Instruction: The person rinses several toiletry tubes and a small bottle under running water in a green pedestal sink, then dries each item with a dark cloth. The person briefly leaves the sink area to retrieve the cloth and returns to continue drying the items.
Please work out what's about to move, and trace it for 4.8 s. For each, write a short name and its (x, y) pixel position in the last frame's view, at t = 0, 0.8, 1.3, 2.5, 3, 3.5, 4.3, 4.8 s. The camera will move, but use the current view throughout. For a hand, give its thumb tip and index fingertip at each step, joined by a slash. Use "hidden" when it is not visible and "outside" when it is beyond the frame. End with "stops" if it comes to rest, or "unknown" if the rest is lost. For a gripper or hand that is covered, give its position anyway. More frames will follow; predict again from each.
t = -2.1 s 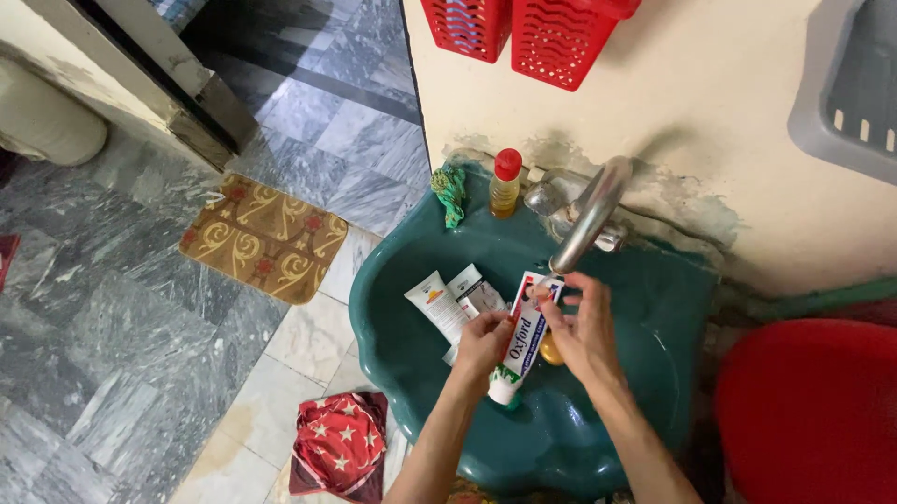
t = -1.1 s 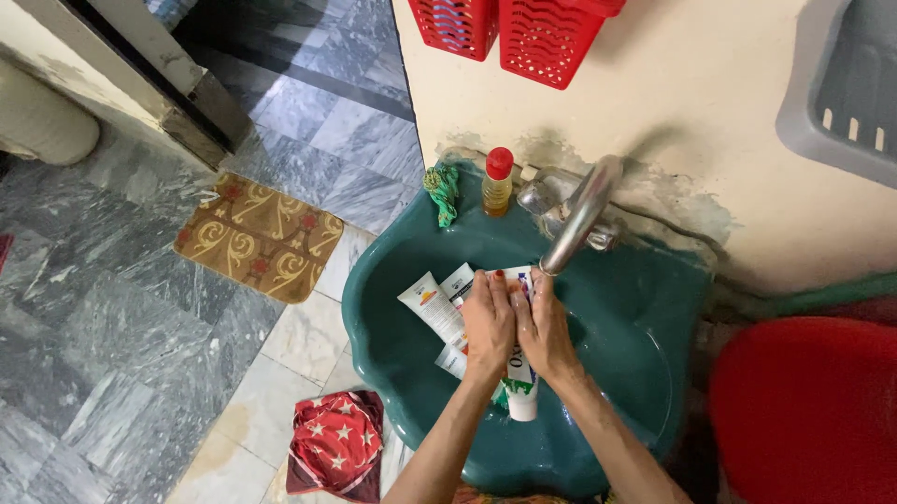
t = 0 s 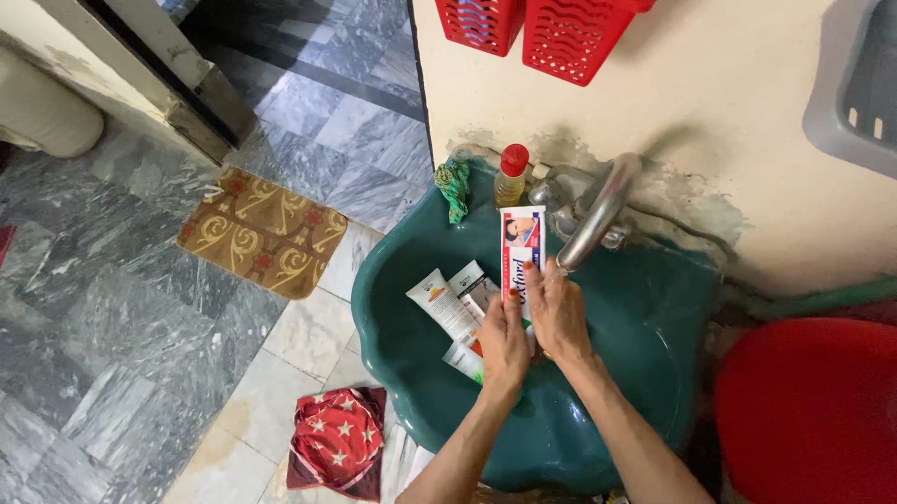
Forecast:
Oxford toothpaste tube: (523, 273) (502, 330) (506, 349) (513, 354) stops
small container with round gold lid: hidden hidden (555, 345) (526, 301) (554, 326) (554, 336) (547, 340) (547, 340)
left hand: (509, 290)/(520, 302) (510, 330)/(491, 320) (496, 335)/(466, 322) (521, 292)/(524, 285) (509, 302)/(517, 305) (519, 322)/(519, 318) (520, 318)/(519, 312) (521, 315)/(517, 310)
right hand: (528, 267)/(535, 275) (518, 323)/(528, 324) (553, 326)/(548, 318) (525, 326)/(533, 279) (551, 343)/(558, 299) (555, 341)/(569, 310) (605, 228)/(632, 222) (611, 216)/(634, 231)

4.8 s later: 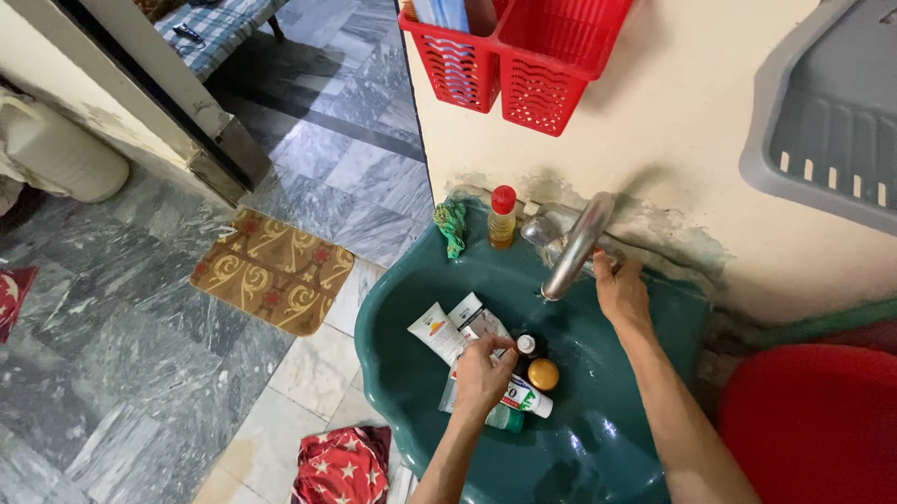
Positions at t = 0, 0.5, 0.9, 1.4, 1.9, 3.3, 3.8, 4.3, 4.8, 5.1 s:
left hand: (513, 349)/(511, 344) (513, 350)/(509, 345) (490, 353)/(481, 359) (493, 381)/(485, 359) (483, 391)/(469, 341) (413, 440)/(387, 385) outside/(178, 498) outside outside outside
right hand: (598, 253)/(623, 267) (602, 257)/(607, 275) (547, 345)/(562, 352) (517, 371)/(521, 353) (528, 391)/(512, 340) (447, 412)/(444, 349) (313, 491)/(286, 416) (243, 481)/(187, 427) (137, 491)/(68, 472) outside

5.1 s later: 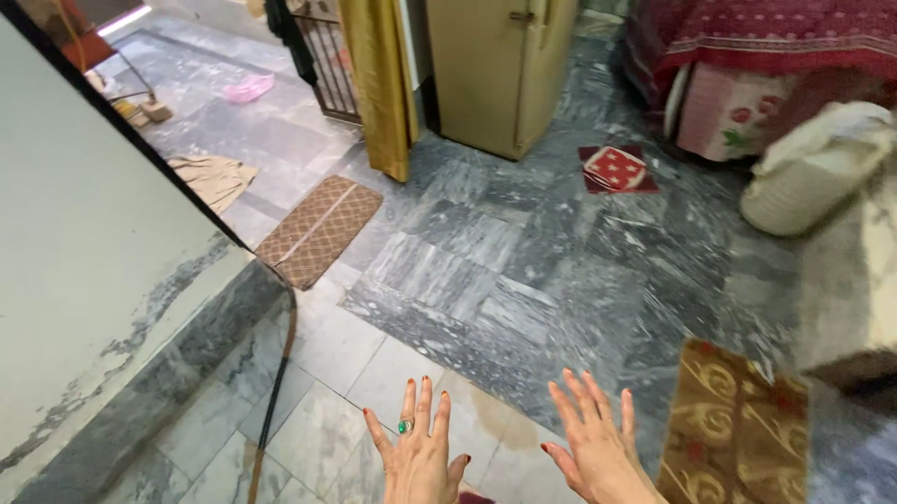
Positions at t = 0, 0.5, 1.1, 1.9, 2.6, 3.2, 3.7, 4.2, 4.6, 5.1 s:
dark green cloth: (290, 35) (290, 35) (290, 35) (290, 35) (290, 35) (290, 35) (290, 35) (290, 35) (323, 101) (310, 70)
left hand: (466, 466)/(442, 393) (383, 326)/(359, 280) (329, 209)/(303, 182) (226, 87)/(225, 82) (184, 35)/(163, 13) (165, 17)/outside (158, 5)/outside outside outside outside
right hand: (548, 449)/(553, 378) (450, 303)/(445, 257) (384, 165)/(373, 132) (226, 48)/(228, 51) (228, 15)/outside outside outside outside (261, 7)/(274, 3) outside

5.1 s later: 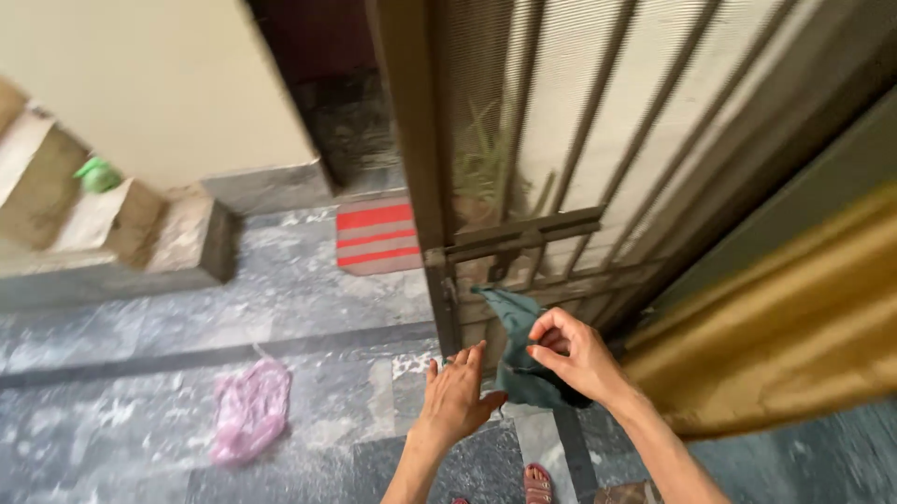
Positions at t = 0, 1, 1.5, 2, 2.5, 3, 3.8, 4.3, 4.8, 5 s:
dark green cloth: (527, 353) (475, 394) (605, 493) outside outside outside hidden hidden hidden hidden
left hand: (500, 401)/(479, 338) (493, 340)/(496, 331) (603, 419)/(589, 376) outside outside outside unknown
right hand: (532, 350)/(538, 340) (497, 463)/(514, 464) outside outside outside outside outside unknown

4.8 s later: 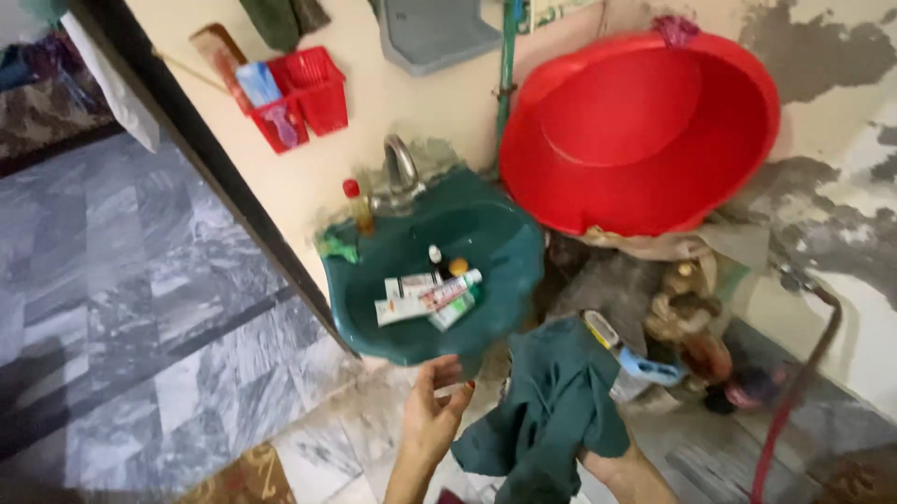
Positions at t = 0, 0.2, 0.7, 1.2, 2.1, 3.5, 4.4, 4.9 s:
dark green cloth: (549, 406) (528, 364) (465, 301) (448, 281) (422, 281) (395, 315) (409, 324) (379, 343)
red-capped bottle of yellow oil: (359, 207) (359, 207) (359, 207) (359, 207) (370, 254) (392, 316) (409, 305) (370, 285)
left hand: (465, 382)/(451, 356) (435, 332)/(424, 313) (395, 259)/(392, 254) (371, 212)/(340, 206) (381, 262)/(355, 247) (412, 332)/(366, 317) (422, 319)/(402, 310) (408, 318)/(364, 306)
right hand: (587, 377)/(568, 364) (567, 339)/(551, 331) (486, 274)/(474, 276) (454, 255)/(444, 263) (422, 266)/(413, 274) (390, 293)/(384, 299) (418, 288)/(407, 299) (405, 299)/(393, 306)

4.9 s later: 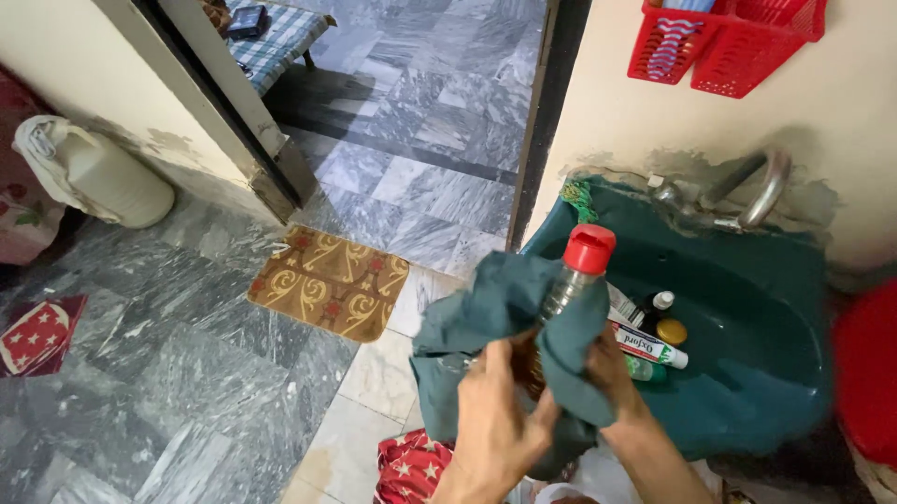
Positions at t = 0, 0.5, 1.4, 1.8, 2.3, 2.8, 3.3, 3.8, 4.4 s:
dark green cloth: (519, 343) (552, 348) (549, 369) (522, 341) (531, 360) (532, 393) (546, 346) (521, 317) (507, 397)
red-capped bottle of yellow oil: (563, 301) (563, 313) (504, 334) (476, 305) (476, 307) (455, 313) (512, 336) (504, 327) (474, 317)
left hand: (554, 390)/(528, 331) (500, 326)/(491, 299) (489, 302)/(504, 282) (459, 288)/(467, 276) (469, 293)/(463, 276) (422, 284)/(441, 258) (490, 310)/(493, 279) (485, 314)/(487, 272) (453, 304)/(453, 266)
right hand: (582, 339)/(566, 326) (584, 329)/(576, 300) (549, 335)/(544, 315) (516, 382)/(525, 322) (541, 329)/(523, 323) (556, 405)/(544, 369) (537, 308)/(546, 268) (521, 348)/(506, 288) (511, 394)/(489, 366)

